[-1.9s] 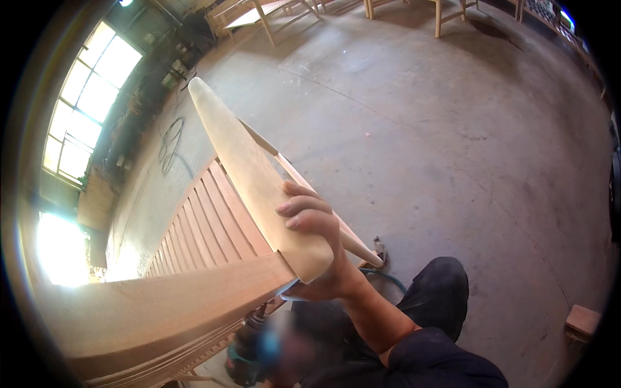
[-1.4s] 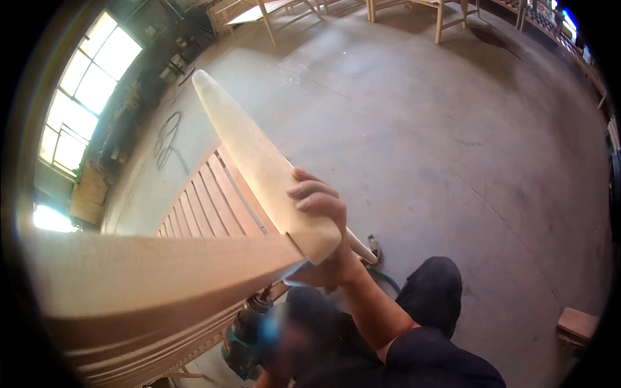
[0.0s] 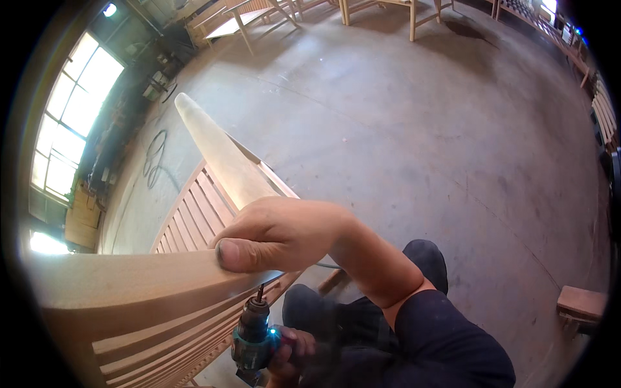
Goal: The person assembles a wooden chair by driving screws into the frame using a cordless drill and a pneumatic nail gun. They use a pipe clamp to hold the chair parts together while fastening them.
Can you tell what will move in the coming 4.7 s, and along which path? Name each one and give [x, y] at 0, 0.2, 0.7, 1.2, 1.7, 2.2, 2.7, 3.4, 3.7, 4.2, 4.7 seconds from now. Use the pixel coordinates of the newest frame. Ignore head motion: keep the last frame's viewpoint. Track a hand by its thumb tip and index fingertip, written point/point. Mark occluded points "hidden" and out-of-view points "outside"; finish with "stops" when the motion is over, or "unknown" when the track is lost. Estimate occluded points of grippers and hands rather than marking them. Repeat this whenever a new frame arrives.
left hand: [284, 350]/[292, 337] [282, 353]/[292, 338] [270, 349]/[287, 344] [280, 348]/[288, 343] [280, 346]/[287, 339] [277, 347]/[287, 341] [279, 348]/[288, 340] [280, 347]/[288, 338] [278, 346]/[286, 338] [279, 347]/[286, 336] [271, 352]/[277, 323]
right hand: [221, 256]/[225, 263] [222, 250]/[232, 261] [208, 238]/[224, 253] [211, 243]/[222, 251] [210, 241]/[215, 251] [212, 241]/[222, 256] [212, 240]/[223, 258] [212, 238]/[223, 261] [211, 241]/[229, 261] [215, 243]/[221, 262] [208, 238]/[230, 263]

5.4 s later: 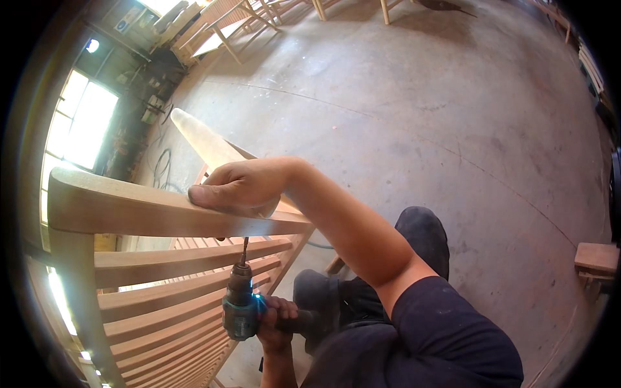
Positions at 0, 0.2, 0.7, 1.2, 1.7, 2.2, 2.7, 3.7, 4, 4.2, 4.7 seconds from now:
teal cordless drill: [244, 310] [247, 306] [248, 306] [246, 309] [242, 308] [240, 319] [239, 330] [236, 330] stops
left hand: [269, 312]/[273, 302] [263, 317]/[275, 311] [269, 310]/[280, 308] [270, 313]/[278, 310] [265, 314]/[276, 300] [264, 327]/[272, 306] [263, 338]/[269, 318] [258, 341]/[265, 319] stops
right hand: [190, 197]/[205, 214] [192, 194]/[207, 210] [194, 188]/[204, 214] [190, 194]/[203, 215] [214, 164]/[226, 197] [261, 213]/[248, 206] [258, 157]/[247, 160] [268, 129]/[217, 144] [321, 162]/[290, 161] [340, 115]/[290, 115] [303, 82]/[253, 90]

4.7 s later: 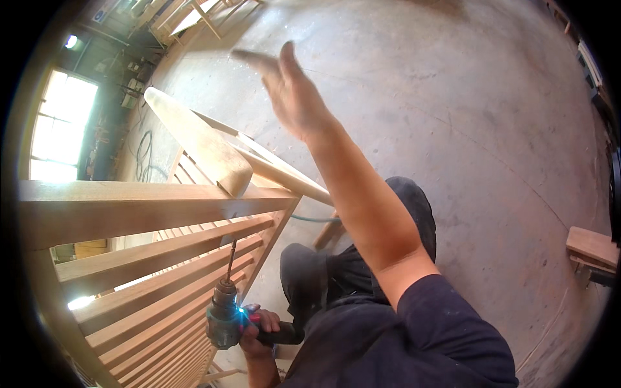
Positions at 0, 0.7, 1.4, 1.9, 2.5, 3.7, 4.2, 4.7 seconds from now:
teal cordless drill: [226, 320] [233, 312] [239, 322] [266, 314] [325, 331] hidden hidden hidden
left hand: [251, 331]/[255, 305] [258, 319]/[263, 297] [265, 329]/[268, 309] [286, 322]/[279, 313] [333, 342]/[322, 340] outside [163, 381]/[138, 356] [154, 373]/[141, 348]
right hand: [290, 46]/[233, 57] [208, 116]/[178, 119] [293, 77]/[240, 64] [257, 233]/[244, 150] [265, 201]/[267, 149] [289, 155]/[285, 140] [239, 198]/[242, 182] [250, 187]/[273, 174]

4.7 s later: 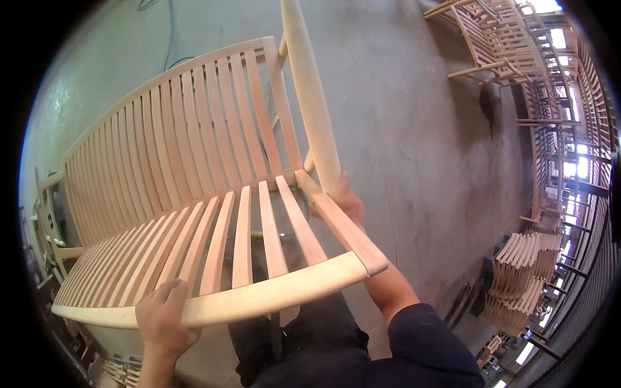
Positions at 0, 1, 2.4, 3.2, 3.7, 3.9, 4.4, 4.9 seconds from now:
long metal pipe clamp: hidden [76, 224] [76, 224] [76, 224] [85, 213] [84, 224] [42, 218] hidden
left hand: [195, 314]/[183, 290] [270, 371]/[260, 364] [107, 350]/[109, 348] [74, 249]/[72, 243] [86, 228]/[87, 226] [84, 237]/[85, 236] [51, 245]/[52, 244] unknown
right hand: [323, 185]/[329, 177] [337, 284]/[340, 278] [52, 293]/[47, 274] [80, 326]/[83, 323] [60, 320]/[69, 327] [63, 320]/[70, 321] [64, 307]/[70, 312] [56, 297]/[61, 287]

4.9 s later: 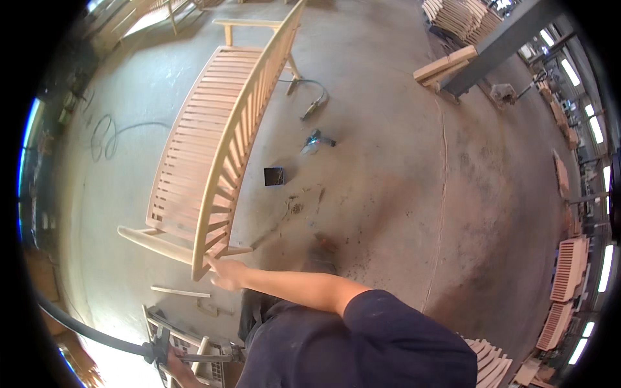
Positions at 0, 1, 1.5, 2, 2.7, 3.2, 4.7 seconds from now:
long metal pipe clamp: [131, 348] [279, 102] outside outside outside [279, 25] [283, 31]
left hand: [170, 345]/[171, 346] [265, 88]/[269, 95] outside outside [248, 7]/[250, 11] [269, 51]/[267, 65] [278, 48]/[278, 57]
right hand: [212, 276]/[213, 249] [391, 136]/[389, 112] [403, 58]/[402, 49] outside outside [300, 13]/[303, 13] [303, 22]/[301, 20]

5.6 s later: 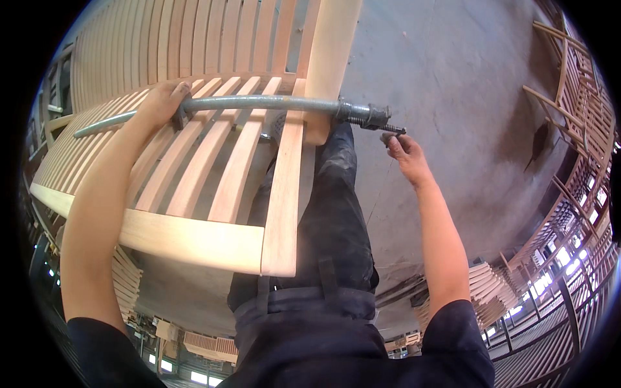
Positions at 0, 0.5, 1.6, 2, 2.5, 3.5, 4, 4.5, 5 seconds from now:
left hand: [187, 83]/[180, 99] [187, 83]/[177, 102] [193, 118]/[183, 103] [193, 121]/[179, 105] [179, 125]/[175, 109] [180, 124]/[176, 110] [180, 124]/[178, 107] [184, 127]/[177, 111] [184, 128]/[175, 110]
right hand: [388, 139]/[390, 135] [421, 135]/[419, 130] [419, 150]/[419, 152] [395, 105]/[386, 120] [392, 134]/[393, 118] [386, 148]/[389, 132] [387, 96]/[381, 115] [396, 124]/[396, 107] [387, 131]/[389, 119]

